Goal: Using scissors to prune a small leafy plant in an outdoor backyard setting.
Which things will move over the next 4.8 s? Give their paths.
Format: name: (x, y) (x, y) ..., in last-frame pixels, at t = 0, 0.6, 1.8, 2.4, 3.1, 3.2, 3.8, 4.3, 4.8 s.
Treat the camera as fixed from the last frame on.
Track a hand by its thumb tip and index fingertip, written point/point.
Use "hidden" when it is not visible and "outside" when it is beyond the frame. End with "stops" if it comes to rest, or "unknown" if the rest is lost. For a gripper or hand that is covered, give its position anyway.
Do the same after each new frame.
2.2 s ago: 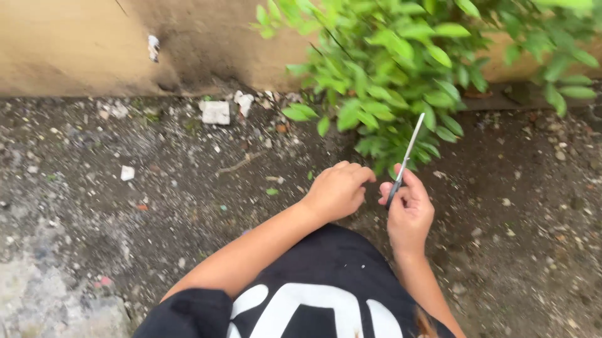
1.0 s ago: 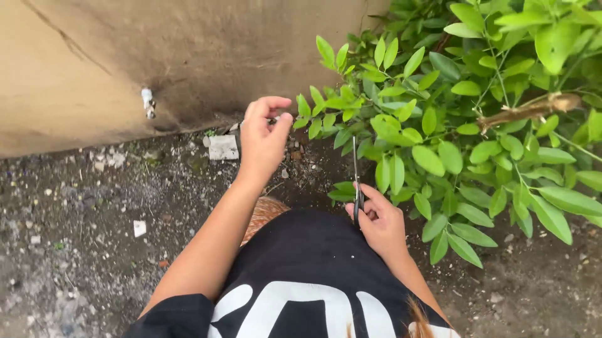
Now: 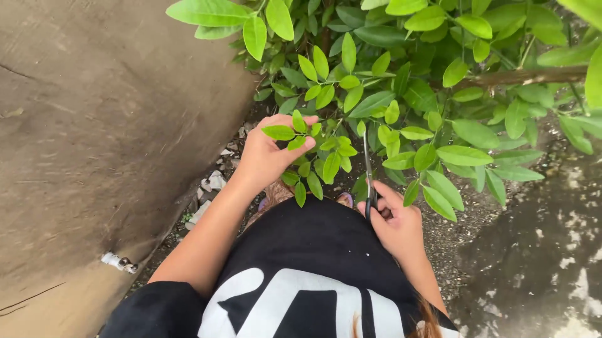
black-handled scissors: (369, 178) (354, 175) (360, 180) (373, 170) (374, 189) (372, 191) (348, 194) (356, 225) (348, 206)
left hand: (313, 144)/(310, 126) (308, 137)/(306, 127) (314, 158)/(316, 147) (311, 155)/(312, 146) (293, 126)/(293, 113) (292, 131)/(293, 119) (281, 157)/(286, 151) (280, 166)/(291, 167) (295, 179)/(300, 168)
right hand: (363, 206)/(373, 182) (360, 204)/(364, 170) (369, 209)/(366, 174) (369, 197)/(378, 172) (362, 212)/(376, 194) (362, 213)/(375, 196) (341, 210)/(340, 198) (351, 237)/(343, 219) (348, 227)/(340, 208)

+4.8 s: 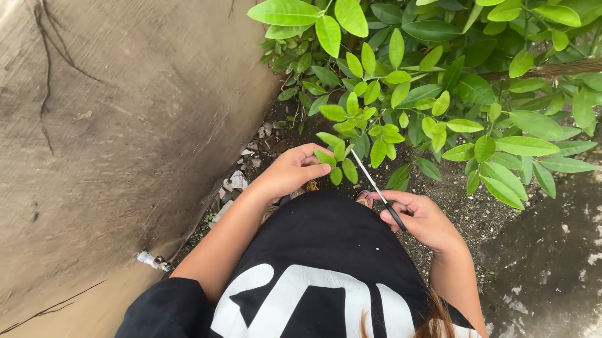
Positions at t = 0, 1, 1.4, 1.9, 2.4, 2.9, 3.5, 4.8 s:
black-handled scissors: (381, 195) (380, 175) (369, 145) (351, 104) (351, 106) (331, 91) (325, 86) (314, 124)
small leafy sprig: hidden hidden outside outside (273, 1) (266, 50) (261, 54) (247, 70)
left hand: (329, 168)/(333, 158) (268, 67)/(269, 58) outside outside/(272, 6) (285, 64)/(276, 66) (271, 93)/(262, 88) (267, 99)/(260, 92) (256, 117)/(259, 101)
right hand: (381, 216)/(371, 198) (378, 211)/(371, 177) (367, 179)/(360, 146) (349, 130)/(342, 107) (345, 131)/(354, 108) (321, 112)/(334, 95) (318, 114)/(328, 99) (304, 151)/(317, 125)

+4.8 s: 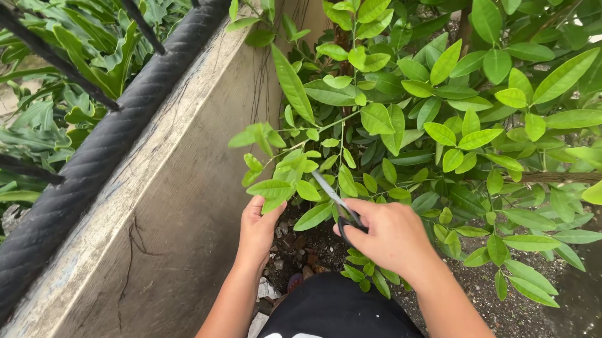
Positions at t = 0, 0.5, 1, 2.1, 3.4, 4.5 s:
black-handled scissors: (340, 205) (333, 202) (325, 195) (335, 185) (350, 210) (345, 202)
left hand: (284, 204)/(283, 190) (285, 203)/(284, 194) (290, 205)/(290, 195) (291, 187)/(291, 187) (285, 184)/(283, 181) (298, 192)/(294, 197)
right hand: (338, 229)/(342, 204) (336, 229)/(337, 200) (328, 219)/(326, 190) (339, 211)/(337, 187) (353, 234)/(345, 212) (346, 228)/(341, 201)

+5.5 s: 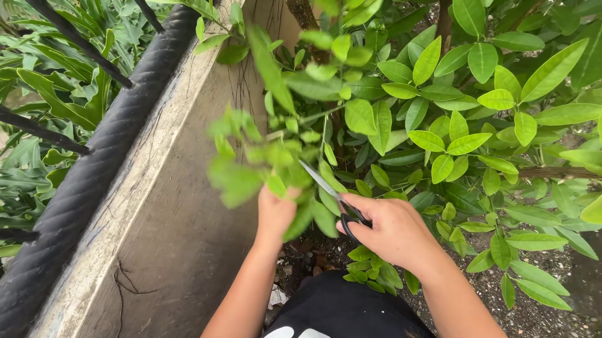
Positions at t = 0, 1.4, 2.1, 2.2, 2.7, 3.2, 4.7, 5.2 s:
black-handled scissors: (338, 197) (315, 167) (314, 167) (316, 167) (314, 162) (352, 158) hidden hidden
small leafy sprig: (249, 160) (237, 147) (240, 152) (242, 153) (240, 149) hidden hidden hidden
left hand: (299, 186)/(294, 179) (271, 136)/(273, 133) (274, 144)/(272, 136) (276, 147)/(274, 138) (271, 141)/(273, 136) (269, 163)/(262, 144) outside outside
right hand: (342, 227)/(342, 195) (319, 195)/(315, 175) (319, 191)/(315, 175) (321, 190)/(315, 173) (324, 187)/(317, 172) (352, 183)/(355, 159) unknown

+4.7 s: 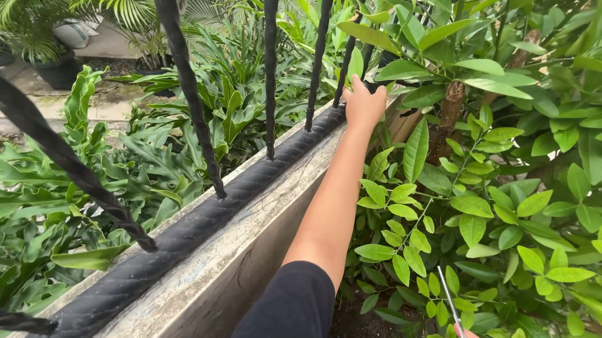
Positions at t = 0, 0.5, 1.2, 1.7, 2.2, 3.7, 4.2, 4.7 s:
black-handled scissors: hidden hidden (441, 302) (427, 313) (407, 278) (424, 312) (418, 316) (418, 320)
long leafy branch: (386, 42) (369, 46) (373, 116) (350, 150) (332, 211) (319, 150) stops
left hand: (382, 88)/(349, 76) (378, 91)/(350, 73) (397, 169)/(380, 127) (369, 220)/(353, 184) (364, 226)/(343, 190) (275, 194)/(255, 185) (330, 184)/(315, 172) (328, 192)/(323, 184)

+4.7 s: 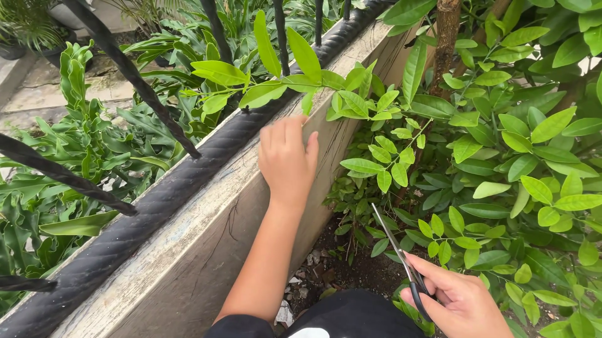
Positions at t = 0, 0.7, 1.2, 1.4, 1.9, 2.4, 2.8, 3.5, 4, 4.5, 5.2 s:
black-handled scissors: (407, 268) (388, 205) (367, 172) (365, 171) (370, 170) (370, 174) (369, 173) (343, 137) (338, 131) (356, 173) (469, 317)
long leafy branch: (287, 83) (319, 136) (317, 143) (316, 143) (319, 145) (314, 81) (314, 81) (312, 85) (311, 82) (322, 95) (322, 95)
left hand: (315, 133)/(308, 124) (332, 156)/(331, 164) (328, 165)/(328, 170) (328, 165)/(326, 172) (325, 169)/(328, 169) (327, 168)/(334, 158) (319, 123)/(299, 97) (321, 135)/(294, 108) (320, 139)/(293, 111) (340, 171)/(330, 149) (410, 245)/(394, 246)
right hand: (414, 298)/(411, 258) (386, 225)/(379, 203) (366, 189)/(361, 179) (363, 187)/(359, 176) (370, 184)/(364, 175) (369, 193)/(362, 179) (365, 191)/(357, 173) (340, 153)/(336, 142) (333, 147)/(330, 136) (353, 192)/(346, 176) outside/(461, 307)

